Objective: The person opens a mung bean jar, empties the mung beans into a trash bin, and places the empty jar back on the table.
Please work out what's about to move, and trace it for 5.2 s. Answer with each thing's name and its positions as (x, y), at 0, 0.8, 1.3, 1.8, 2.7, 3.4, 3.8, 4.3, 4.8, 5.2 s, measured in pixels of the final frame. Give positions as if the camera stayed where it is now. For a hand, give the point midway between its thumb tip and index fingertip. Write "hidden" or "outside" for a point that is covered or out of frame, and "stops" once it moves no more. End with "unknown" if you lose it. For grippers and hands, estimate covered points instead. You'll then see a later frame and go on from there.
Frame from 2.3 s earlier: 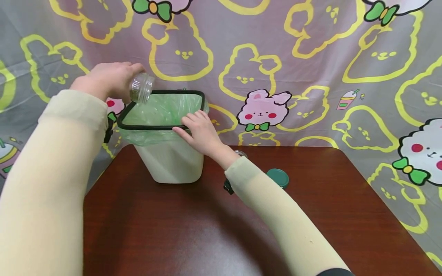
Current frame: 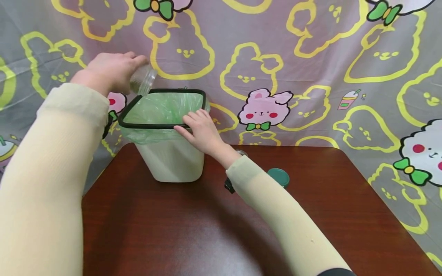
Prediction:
clear plastic mung bean jar: (141, 79) (141, 81) (142, 82) (141, 87) (145, 81) (147, 78) (145, 76) (146, 79) (144, 76) (143, 67)
left hand: (137, 79) (136, 79) (135, 80) (135, 77) (139, 72) (140, 71) (140, 69) (140, 72) (141, 73) (139, 69)

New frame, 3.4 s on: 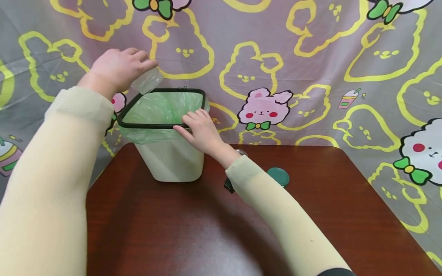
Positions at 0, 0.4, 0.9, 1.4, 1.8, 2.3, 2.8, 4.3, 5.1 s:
clear plastic mung bean jar: (146, 78) (144, 76) (145, 78) (143, 76) (142, 66) (141, 71) (135, 63) (138, 61) (139, 68)
left hand: (139, 70) (139, 69) (139, 72) (140, 73) (138, 69) (138, 76) (138, 68) (144, 62) (148, 67)
right hand: (180, 129) (181, 129) (180, 129) (181, 128) (181, 129) (181, 129) (181, 128) (195, 116) (236, 124)

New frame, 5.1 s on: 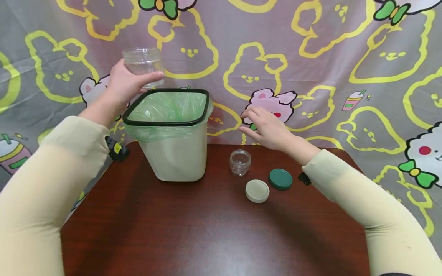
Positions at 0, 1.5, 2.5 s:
clear plastic mung bean jar: (144, 67) (227, 149) (230, 177)
left hand: (153, 66) (231, 151) (231, 178)
right hand: (240, 124) (265, 157) (285, 163)

